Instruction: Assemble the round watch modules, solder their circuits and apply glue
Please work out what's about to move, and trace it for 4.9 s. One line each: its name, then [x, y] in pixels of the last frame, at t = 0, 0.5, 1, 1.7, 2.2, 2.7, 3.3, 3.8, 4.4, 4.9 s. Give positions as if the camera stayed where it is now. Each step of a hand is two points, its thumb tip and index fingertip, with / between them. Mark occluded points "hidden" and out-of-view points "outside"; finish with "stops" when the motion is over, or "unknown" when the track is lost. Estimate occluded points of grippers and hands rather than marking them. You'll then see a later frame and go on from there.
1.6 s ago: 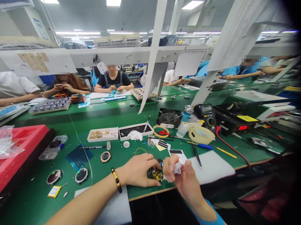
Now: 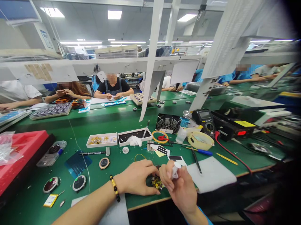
left hand: [160, 198]/[155, 179] [161, 197]/[154, 178] [160, 198]/[155, 179] [160, 197]/[157, 179] [159, 192]/[157, 180] stops
right hand: [181, 164]/[169, 179] [184, 165]/[171, 184] [180, 164]/[167, 177] [181, 158]/[171, 178] [180, 158]/[180, 183] [181, 159]/[183, 185] [184, 159]/[185, 186] [184, 161]/[184, 188] [187, 165]/[182, 190] [186, 164]/[183, 191]

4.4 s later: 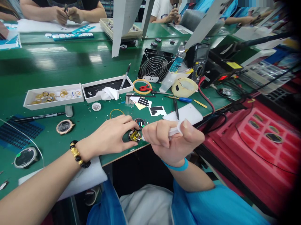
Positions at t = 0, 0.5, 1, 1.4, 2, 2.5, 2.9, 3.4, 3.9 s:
right hand: [191, 115]/[169, 146] [190, 115]/[171, 147] [193, 113]/[170, 146] [196, 115]/[171, 147] [197, 115]/[173, 147] [199, 115]/[174, 148] [202, 115]/[174, 148] [197, 116]/[175, 149] [199, 116]/[175, 147]

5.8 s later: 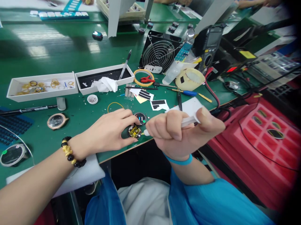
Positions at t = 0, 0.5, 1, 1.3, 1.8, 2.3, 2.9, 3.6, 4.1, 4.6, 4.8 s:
right hand: [229, 101]/[182, 139] [227, 96]/[182, 136] [229, 97]/[183, 136] [232, 98]/[184, 137] [224, 97]/[185, 137] [226, 106]/[188, 139] [219, 114]/[186, 140] [203, 106]/[187, 142] stops

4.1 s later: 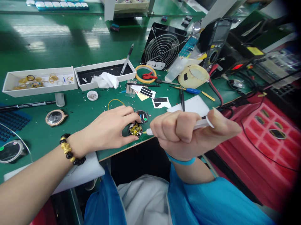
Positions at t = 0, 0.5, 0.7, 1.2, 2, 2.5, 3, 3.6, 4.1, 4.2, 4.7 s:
right hand: [215, 104]/[193, 140] [214, 104]/[193, 141] [215, 106]/[194, 143] [220, 108]/[194, 144] [221, 109]/[195, 143] [220, 109]/[194, 143] [219, 110]/[194, 143] [218, 107]/[194, 142] [219, 106]/[195, 141] [218, 106]/[195, 141] [219, 108]/[195, 143]

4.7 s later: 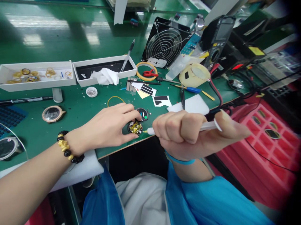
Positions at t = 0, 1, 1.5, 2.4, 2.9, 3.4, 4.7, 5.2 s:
right hand: [228, 105]/[198, 142] [230, 105]/[197, 140] [243, 108]/[196, 141] [245, 105]/[199, 141] [253, 102]/[197, 137] [251, 104]/[198, 139] [246, 102]/[198, 140] [246, 101]/[197, 139]

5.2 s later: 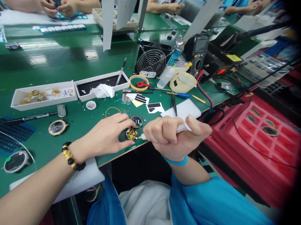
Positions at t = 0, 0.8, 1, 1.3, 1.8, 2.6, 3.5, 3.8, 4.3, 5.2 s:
white glue syringe: [165, 132] [165, 132] [166, 132] [169, 133] [167, 132] [231, 124] [199, 138] [191, 121] [140, 47] [132, 57]
left hand: [133, 141]/[134, 130] [133, 141]/[135, 129] [133, 141]/[134, 129] [133, 141]/[135, 129] [133, 141]/[135, 130] [133, 142]/[135, 129] [125, 115]/[124, 116] [118, 108]/[119, 108] [79, 81]/[86, 80] [106, 102]/[109, 89]
right hand: [202, 110]/[178, 141] [201, 111]/[179, 142] [202, 111]/[179, 142] [216, 114]/[185, 144] [206, 113]/[180, 143] unknown

